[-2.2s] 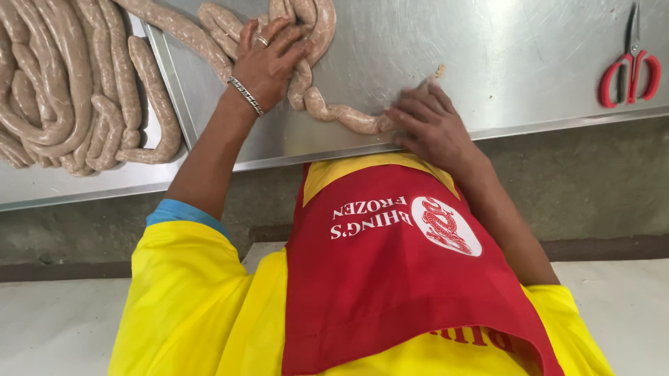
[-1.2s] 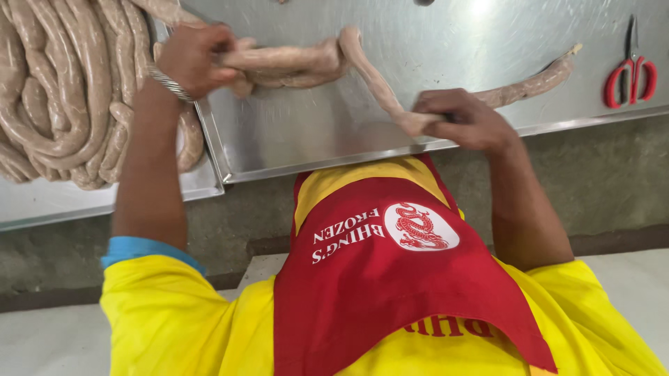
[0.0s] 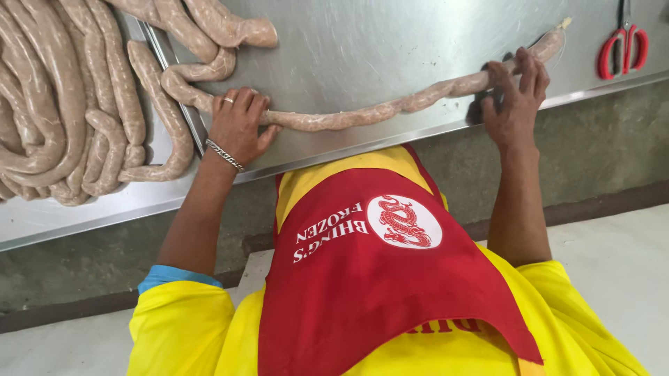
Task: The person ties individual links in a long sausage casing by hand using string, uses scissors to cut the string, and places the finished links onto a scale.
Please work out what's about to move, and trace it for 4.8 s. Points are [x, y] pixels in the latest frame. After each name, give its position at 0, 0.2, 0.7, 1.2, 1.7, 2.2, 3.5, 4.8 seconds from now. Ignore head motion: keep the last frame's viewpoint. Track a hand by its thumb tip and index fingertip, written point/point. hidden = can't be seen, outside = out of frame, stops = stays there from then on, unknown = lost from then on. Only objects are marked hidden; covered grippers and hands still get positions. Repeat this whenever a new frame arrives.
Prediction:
long stuffed sausage casing: [345, 119] [353, 120] [307, 137] [372, 110] [330, 119] [347, 111] [285, 121] [284, 121]
thin white string: hidden hidden [580, 70] [580, 70] hidden hidden hidden [539, 98]
left hand: [275, 131]/[267, 104] [282, 142]/[268, 127] [310, 141]/[291, 134] [311, 133]/[298, 129] [285, 125]/[279, 123] [255, 126]/[251, 127] [353, 138]/[349, 105] [373, 128]/[361, 87]
right hand: [489, 104]/[492, 70] [516, 75]/[511, 67] [316, 163]/[301, 113] [309, 124]/[312, 117] [333, 109]/[348, 111] [355, 101]/[370, 107] [361, 121]/[375, 118] [522, 97]/[516, 104]

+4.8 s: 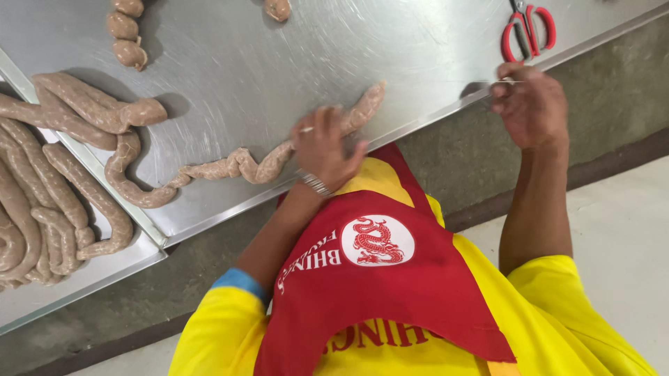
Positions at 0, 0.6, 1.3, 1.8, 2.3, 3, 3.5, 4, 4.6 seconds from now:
long stuffed sausage casing: [274, 162] [253, 184] [256, 172] [255, 161] [278, 160] [289, 156] [261, 157] stops
thin white string: [507, 82] [496, 110] [483, 140] [416, 158] [393, 101] [395, 119] [457, 141] [422, 98] [468, 119]
left hand: [359, 145]/[336, 111] [358, 109]/[371, 105] [361, 86]/[357, 117] [347, 73]/[362, 86] [353, 106]/[360, 104] [360, 82]/[365, 113] [328, 87]/[338, 101] [335, 106]/[335, 87] [326, 88]/[332, 120]
right hand: [497, 78]/[493, 87] [433, 82]/[442, 21] [591, 166]/[588, 175] [454, 187]/[458, 191] [424, 124]/[416, 94] [457, 144]/[444, 136] [510, 187]/[509, 195] [487, 39]/[470, 10] [497, 138]/[493, 140]

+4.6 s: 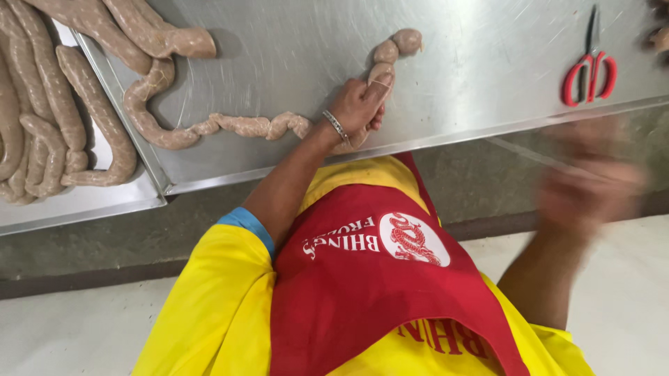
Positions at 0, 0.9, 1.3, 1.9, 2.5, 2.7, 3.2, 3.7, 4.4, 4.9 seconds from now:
long stuffed sausage casing: [298, 126] [311, 135] [300, 118] [299, 116] [311, 131] [310, 125] [304, 124] [299, 125] [307, 125] [303, 116]
thin white string: [528, 154] [504, 129] [594, 105] [605, 178] [478, 172] [431, 107] [454, 166] [471, 209] [488, 190] [507, 169]
left hand: [389, 78]/[380, 112] [384, 113]/[371, 79] [371, 77]/[373, 89] [370, 81]/[375, 99] [388, 114]/[382, 87] [380, 107]/[379, 109] [376, 99]/[372, 122] [373, 94]/[373, 111] [374, 115]/[369, 119] [366, 107]/[367, 127]
right hand: [544, 178]/[540, 180] [546, 149]/[539, 138] [396, 71]/[381, 48] [535, 214]/[525, 220] [570, 188]/[556, 188] [481, 97]/[499, 61] [492, 187]/[485, 187] [476, 244]/[475, 245] [394, 105]/[382, 68] [588, 210]/[581, 213]

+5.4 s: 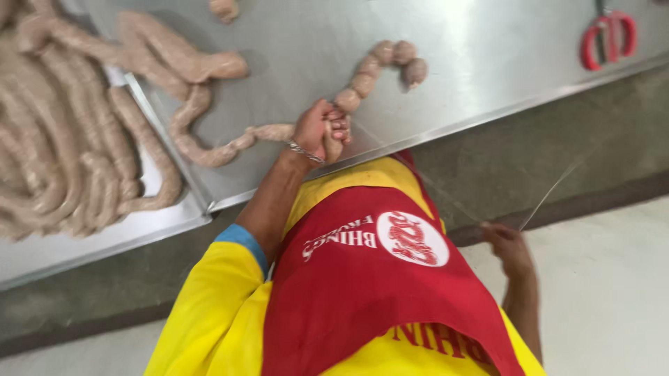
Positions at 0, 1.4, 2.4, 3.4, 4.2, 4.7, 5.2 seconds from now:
long stuffed sausage casing: [282, 133] [283, 126] [302, 118] [295, 126] [307, 129] [300, 130] [299, 129]
thin white string: [450, 194] [440, 171] [417, 83] hidden [399, 149] [413, 152] [493, 145]
left hand: [333, 105]/[329, 118] [333, 102]/[337, 112] [359, 104]/[366, 107] [343, 116]/[354, 122] [376, 101]/[372, 108] [358, 93]/[370, 107] [363, 104]/[374, 106]
right hand: [491, 218]/[492, 227] [493, 199]/[491, 208] [431, 97]/[445, 8] [363, 132]/[353, 74] [414, 185]/[392, 160] [441, 168]/[451, 149] [427, 144]/[436, 119]

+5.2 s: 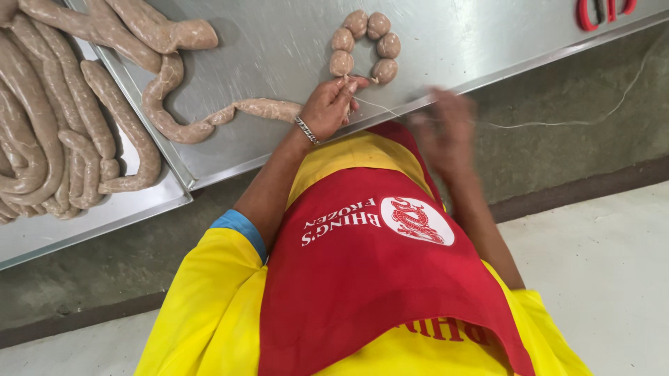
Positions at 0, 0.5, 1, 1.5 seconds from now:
thin white string: [491, 125] [351, 105] [464, 115] [454, 146]
right hand: [422, 125]/[432, 99] [379, 101]/[371, 104] [636, 142]/[621, 154] [494, 188]/[495, 196]

